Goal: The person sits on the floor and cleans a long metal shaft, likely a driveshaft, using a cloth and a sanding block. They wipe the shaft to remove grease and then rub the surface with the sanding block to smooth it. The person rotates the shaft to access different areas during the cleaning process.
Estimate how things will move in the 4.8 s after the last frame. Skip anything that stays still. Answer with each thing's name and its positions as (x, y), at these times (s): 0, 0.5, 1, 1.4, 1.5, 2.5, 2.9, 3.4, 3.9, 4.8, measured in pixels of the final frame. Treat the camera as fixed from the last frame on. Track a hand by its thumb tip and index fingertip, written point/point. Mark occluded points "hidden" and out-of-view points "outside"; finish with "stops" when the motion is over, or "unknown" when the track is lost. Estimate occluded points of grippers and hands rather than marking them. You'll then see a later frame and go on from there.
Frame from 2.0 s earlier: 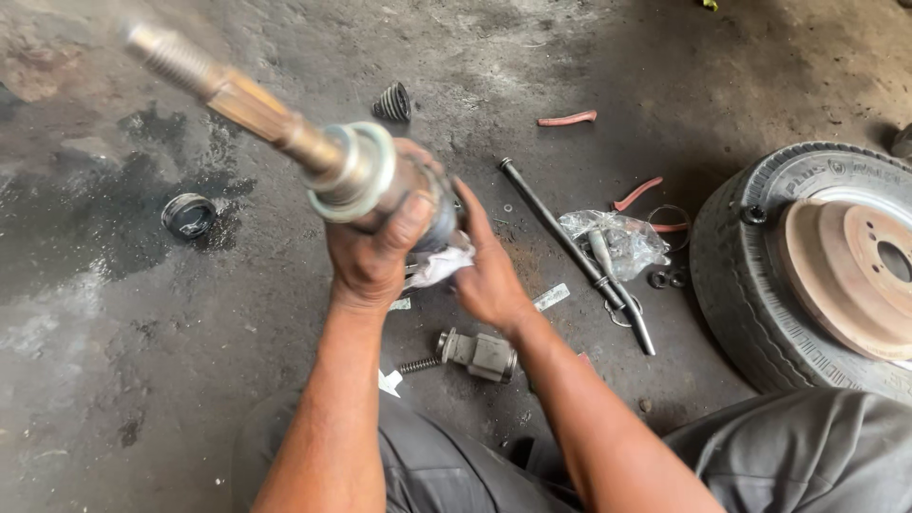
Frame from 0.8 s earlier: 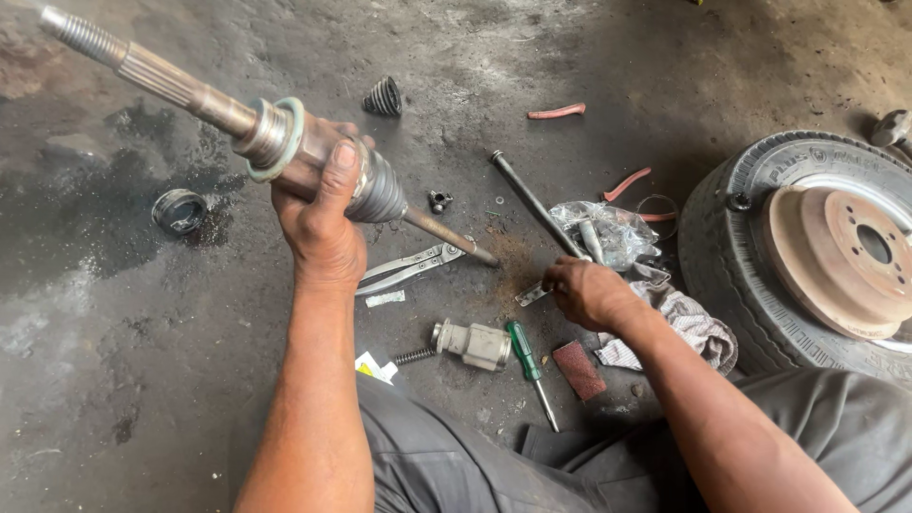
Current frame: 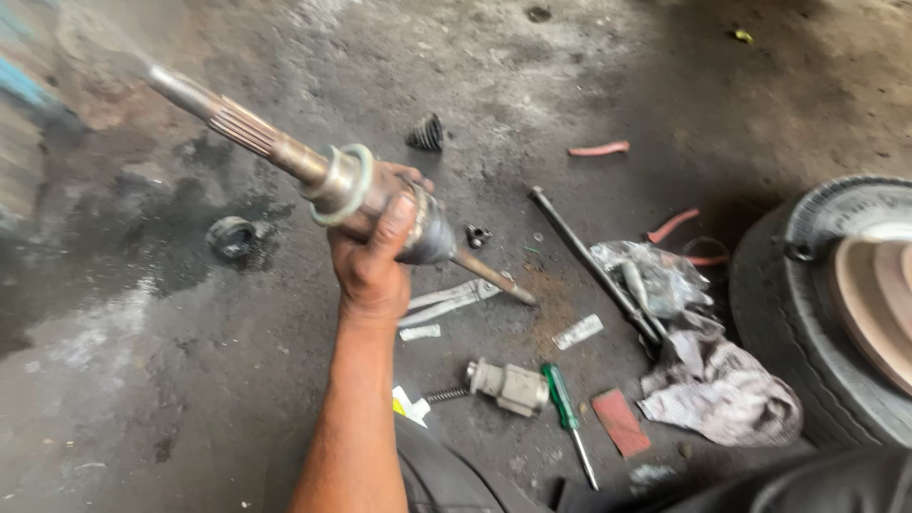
metal driveshaft with rubber boot: (385, 209) (379, 206) (372, 193) (397, 202) (413, 201) (403, 192) (397, 192) (388, 203) (381, 194) (379, 204)
red sandpaper with green backing: (621, 423) (621, 423) (616, 429) (582, 373) (544, 315) (469, 277) (469, 272) (460, 272) (460, 255) (458, 266)
left hand: (407, 205)/(385, 162) (404, 203)/(383, 164) (379, 212)/(352, 143) (400, 235)/(366, 156) (414, 244)/(389, 162) (412, 220)/(373, 156) (414, 211)/(363, 152) (419, 213)/(379, 150) (409, 210)/(375, 151) (399, 217)/(372, 161)
right hand: (656, 342)/(657, 326) (679, 364)/(677, 347) (607, 409)/(612, 366) (573, 361)/(572, 342) (538, 313)/(551, 278) (476, 270)/(487, 244) (449, 294)/(483, 236) (415, 338)/(480, 242) (415, 318)/(467, 224) (419, 314)/(465, 230)

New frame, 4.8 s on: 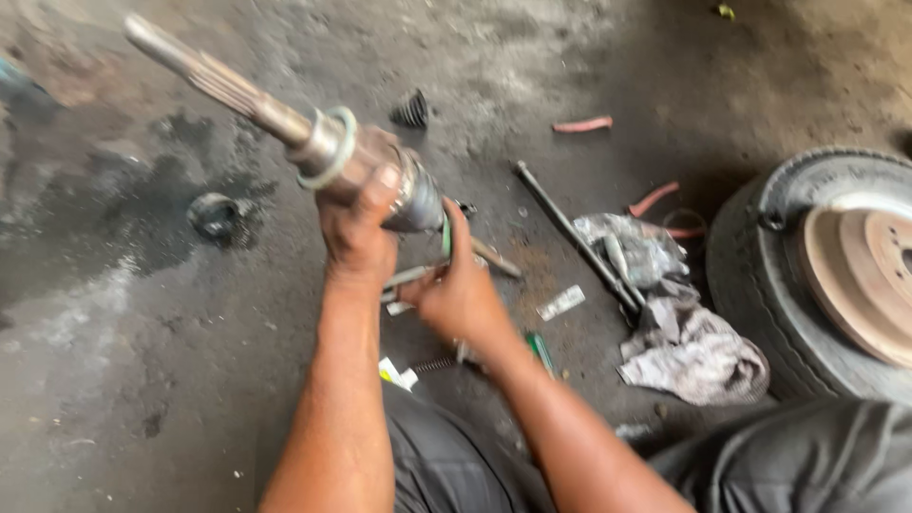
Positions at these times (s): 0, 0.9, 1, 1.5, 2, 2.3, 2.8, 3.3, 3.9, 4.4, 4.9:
metal driveshaft with rubber boot: (366, 171) (369, 173) (373, 164) (371, 163) (371, 161) (373, 161) (380, 172) (377, 164) (377, 171) (373, 197) (364, 180)
red sandpaper with green backing: (446, 234) (447, 240) (441, 235) (437, 238) (479, 248) (454, 228) (447, 244) (450, 222) (437, 239) (444, 235) (450, 231)
left hand: (386, 182)/(358, 129) (329, 186)/(360, 128) (324, 183)/(359, 127) (318, 174)/(349, 126) (315, 178)/(353, 124) (311, 176)/(354, 124) (315, 186)/(351, 124) (315, 181)/(351, 125) (307, 186)/(343, 130) (285, 190)/(373, 137) (272, 179)/(342, 130)
right hand: (408, 285)/(453, 202) (409, 312)/(456, 209) (405, 327)/(457, 218) (405, 316)/(457, 213) (474, 251)/(472, 230) (469, 253)/(459, 214) (411, 293)/(460, 206) (416, 275)/(461, 190) (404, 305)/(462, 219) (422, 304)/(456, 216) (426, 278)/(463, 203)

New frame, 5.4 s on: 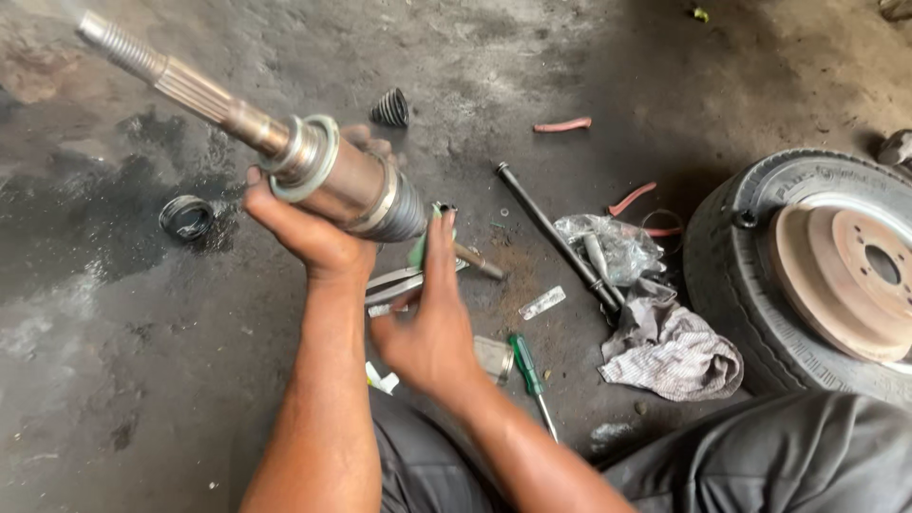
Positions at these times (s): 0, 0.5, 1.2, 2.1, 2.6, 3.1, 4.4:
metal driveshaft with rubber boot: (348, 182) (355, 173) (349, 171) (361, 177) (360, 176) (363, 186) (361, 163)
red sandpaper with green backing: (425, 239) (435, 215) (440, 217) (496, 256) (491, 249) (440, 241) (435, 230)
left hand: (245, 159)/(330, 111) (252, 162)/(339, 120) (254, 158)/(342, 121) (258, 159)/(348, 124) (256, 161)/(352, 127) (254, 165)/(348, 124) (248, 147)/(314, 103)
right hand: (395, 293)/(446, 201) (403, 281)/(448, 186) (412, 279)/(443, 184) (505, 251)/(497, 247) (482, 260)/(489, 234) (416, 306)/(456, 207) (388, 267)/(443, 180)

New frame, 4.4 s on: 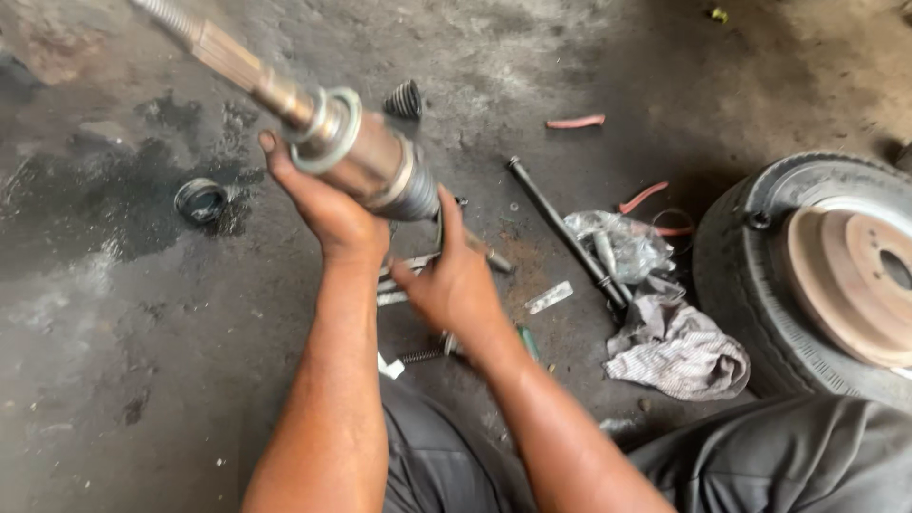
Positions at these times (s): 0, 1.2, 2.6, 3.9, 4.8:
metal driveshaft with rubber boot: (366, 160) (358, 173) (352, 170) (357, 162) (339, 163)
red sandpaper with green backing: (437, 228) (435, 233) (433, 241) (432, 222) (430, 210)
left hand: (255, 139)/(321, 99) (261, 162)/(316, 111) (263, 145)/(294, 107) (257, 141)/(307, 105) (250, 137)/(283, 98)
right hand: (389, 263)/(446, 179) (384, 295)/(436, 196) (380, 309)/(439, 201) (403, 294)/(448, 192) (362, 295)/(441, 203)

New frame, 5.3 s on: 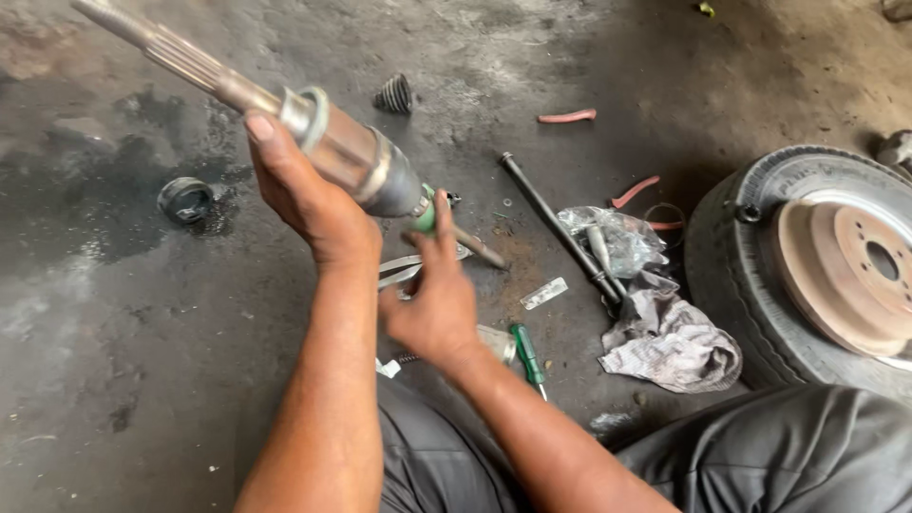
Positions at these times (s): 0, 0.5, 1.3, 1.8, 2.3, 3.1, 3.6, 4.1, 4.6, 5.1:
metal driveshaft with rubber boot: (343, 152) (346, 147) (326, 156) (327, 153) (339, 163) (383, 135) (368, 144) (366, 140) (359, 140) (357, 139)
red sandpaper with green backing: (428, 212) (430, 211) (425, 213) (431, 218) (447, 233) (486, 224) (472, 218) (457, 211) (442, 205) (493, 245)
flat silver metal strip: (543, 294) (543, 294) (543, 294) (543, 294) (543, 294) (543, 294) (543, 294) (543, 294) (543, 294) (522, 268)
left hand: (256, 130)/(268, 88) (262, 127)/(268, 86) (270, 123)/(272, 107) (279, 122)/(279, 100) (290, 129)/(292, 101) (403, 144)/(348, 92) (406, 136)/(363, 92) (399, 125)/(364, 94) (399, 126)/(349, 87) (396, 131)/(356, 97)
right hand: (392, 287)/(413, 231) (407, 227)/(436, 190) (387, 280)/(442, 179) (387, 287)/(446, 183) (394, 292)/(453, 195) (451, 225)/(468, 200) (406, 276)/(460, 188) (404, 269)/(455, 178) (399, 289)/(438, 199) (492, 255)/(499, 248)

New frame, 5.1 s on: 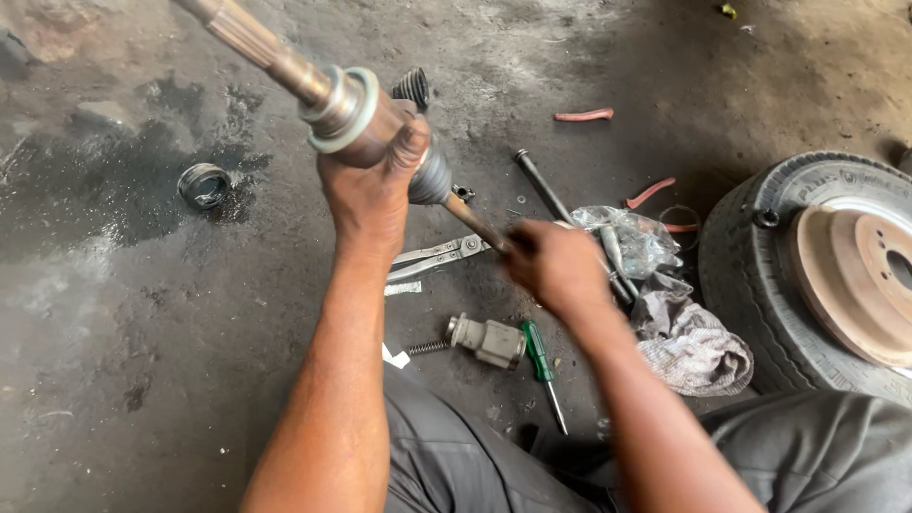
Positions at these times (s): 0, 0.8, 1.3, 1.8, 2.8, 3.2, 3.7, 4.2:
metal driveshaft with rubber boot: (382, 138) (391, 160) (391, 157) (411, 166) (394, 146) (391, 135) (392, 146) (383, 151)
red sandpaper with green backing: (516, 245) (601, 387) stops
flat silver metal strip: (543, 273) (517, 243) (472, 208) (483, 203) (467, 212) (486, 210) (487, 215) (478, 204)
left hand: (421, 131)/(382, 98) (424, 143)/(394, 111) (421, 156)/(410, 147) (439, 181)/(435, 139) (431, 154)/(395, 108) (414, 153)/(376, 95) (436, 154)/(380, 103) (427, 157)/(390, 117)
right hand: (508, 258)/(515, 251) (524, 259)/(537, 239) (472, 230)/(489, 210) (483, 224)/(499, 205) (466, 230)/(484, 208) (470, 218)/(485, 198) (469, 215)/(484, 201) (461, 217)/(476, 196)

